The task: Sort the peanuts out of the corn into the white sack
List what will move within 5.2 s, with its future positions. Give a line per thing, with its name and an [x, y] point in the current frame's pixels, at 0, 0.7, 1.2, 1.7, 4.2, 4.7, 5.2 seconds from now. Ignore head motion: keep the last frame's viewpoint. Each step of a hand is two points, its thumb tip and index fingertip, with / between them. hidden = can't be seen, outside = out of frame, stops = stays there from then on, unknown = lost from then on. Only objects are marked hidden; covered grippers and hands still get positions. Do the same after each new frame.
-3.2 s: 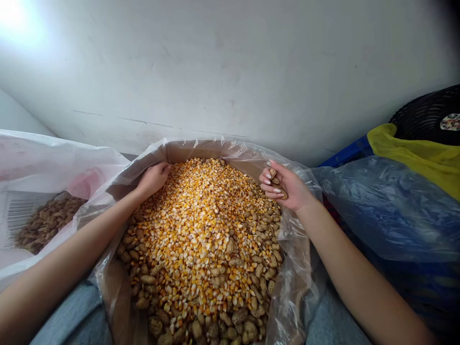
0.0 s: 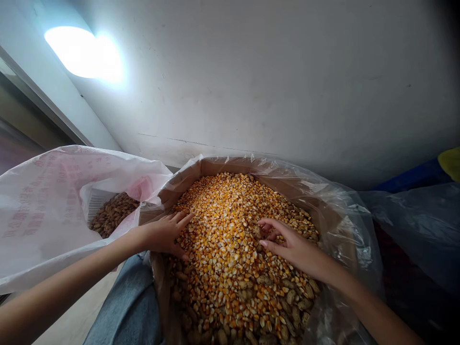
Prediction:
left hand: [187, 256]/[195, 214] [187, 219]/[184, 222] [197, 209]/[199, 202] unknown
right hand: [263, 238]/[257, 226] [270, 242]/[261, 233] [276, 248]/[263, 241] [279, 248]/[265, 240] [286, 250]/[272, 247] [288, 249]/[273, 244] [287, 248]/[271, 242]

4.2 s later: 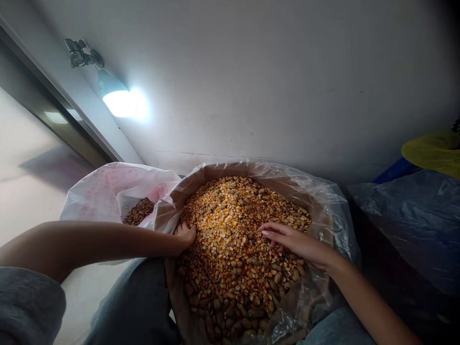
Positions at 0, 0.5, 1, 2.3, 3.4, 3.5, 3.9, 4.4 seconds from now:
left hand: [196, 225]/[190, 223] [196, 203]/[196, 201] [224, 182]/[231, 177] [236, 196]/[234, 182] [262, 272]/[271, 239] [273, 287]/[287, 259] [290, 243]/[294, 224] unknown
right hand: [264, 231]/[259, 233] [265, 229]/[258, 230] [265, 229]/[257, 229] [267, 224]/[261, 226] [273, 211]/[270, 216] [276, 209]/[272, 213] [289, 204]/[284, 206] [290, 203]/[285, 205]

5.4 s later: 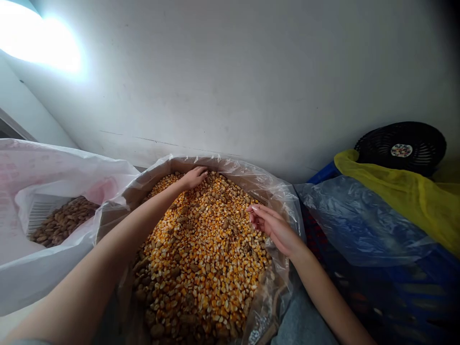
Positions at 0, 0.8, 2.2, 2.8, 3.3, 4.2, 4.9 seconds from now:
left hand: [210, 172]/[210, 169] [238, 283]/[252, 273] [236, 257]/[246, 243] [214, 209]/[216, 194] [230, 239]/[240, 225] [181, 179]/[185, 173] [177, 188]/[174, 187]
right hand: [256, 208]/[249, 211] [254, 210]/[246, 212] [250, 212]/[243, 214] [249, 212]/[243, 216] [250, 213]/[242, 215] [240, 234]/[236, 228] [244, 215]/[243, 212]

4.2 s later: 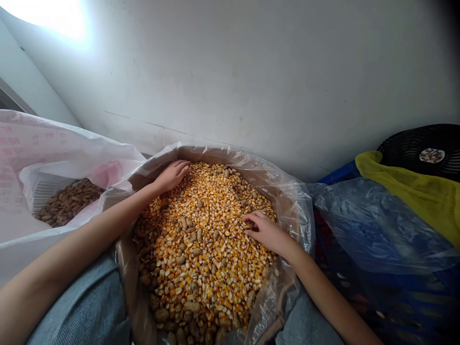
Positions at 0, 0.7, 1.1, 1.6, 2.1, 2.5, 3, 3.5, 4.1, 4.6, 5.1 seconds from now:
handful of peanuts in shells: hidden hidden hidden hidden [177, 175] hidden hidden hidden hidden [167, 182] [179, 215]
handful of peanuts in shells: hidden hidden hidden hidden [258, 192] hidden hidden hidden hidden hidden [252, 183]
left hand: [189, 169]/[191, 163] [184, 177]/[180, 177] [175, 160]/[178, 162] [194, 182]/[191, 178] [181, 164]/[182, 167] [197, 179]/[199, 181] [203, 188]/[201, 194] [197, 195]/[189, 201] [194, 212]/[193, 215] [171, 174]/[170, 178] [184, 226]/[188, 224]
right hand: [246, 228]/[242, 222] [253, 210]/[251, 207] [250, 192]/[246, 192] [245, 209]/[243, 209] [261, 185]/[258, 188] [245, 202]/[246, 201] [243, 202]/[245, 203] [247, 182]/[251, 192] [238, 199]/[239, 199] [241, 203]/[247, 204] [252, 173]/[254, 181]

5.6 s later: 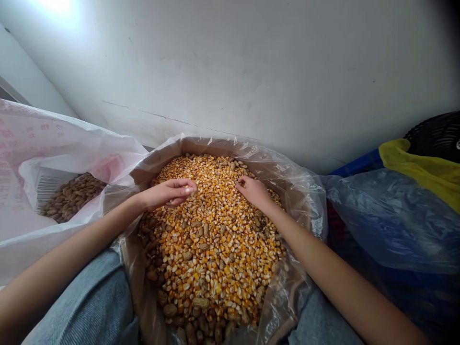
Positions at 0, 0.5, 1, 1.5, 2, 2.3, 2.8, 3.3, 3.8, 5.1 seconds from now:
handful of peanuts in shells: [175, 199] [173, 187] [192, 222] [185, 202] [177, 182] [176, 183] [185, 195] [193, 208] [182, 189] [175, 189]
handful of peanuts in shells: [242, 183] [255, 179] [228, 226] [230, 210] [248, 196] [244, 207] [216, 226] [225, 206] [248, 189] [260, 191]
left hand: [192, 191]/[194, 195] [183, 173]/[184, 188] [195, 229]/[199, 224] [201, 208]/[202, 213] [186, 174]/[190, 178] [185, 172]/[187, 178] [201, 232]/[208, 232] [204, 219]/[207, 219] [191, 176]/[190, 186] [185, 180]/[184, 187]
right hand: [236, 185]/[239, 184] [252, 167]/[251, 180] [227, 236]/[220, 233] [224, 219]/[222, 216] [240, 181]/[241, 191] [228, 197]/[227, 205] [213, 237]/[206, 229] [216, 213]/[214, 214] [245, 171]/[240, 185] [252, 176]/[251, 185]

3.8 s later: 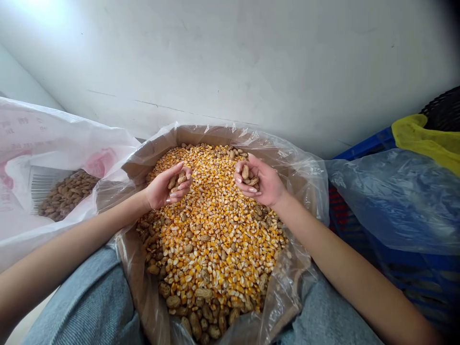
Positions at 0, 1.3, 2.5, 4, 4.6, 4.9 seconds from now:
handful of peanuts in shells: [249, 177] [261, 179] hidden hidden hidden hidden
left hand: [186, 167]/[186, 177] [180, 171]/[179, 179] [185, 188]/[183, 185] [81, 266]/[105, 244] [165, 179]/[170, 175] [168, 177]/[172, 172]
right hand: [245, 159]/[239, 173] [252, 164]/[251, 174] [260, 192]/[262, 194] [21, 118]/[56, 127] [207, 187]/[203, 189] [248, 163]/[243, 158]

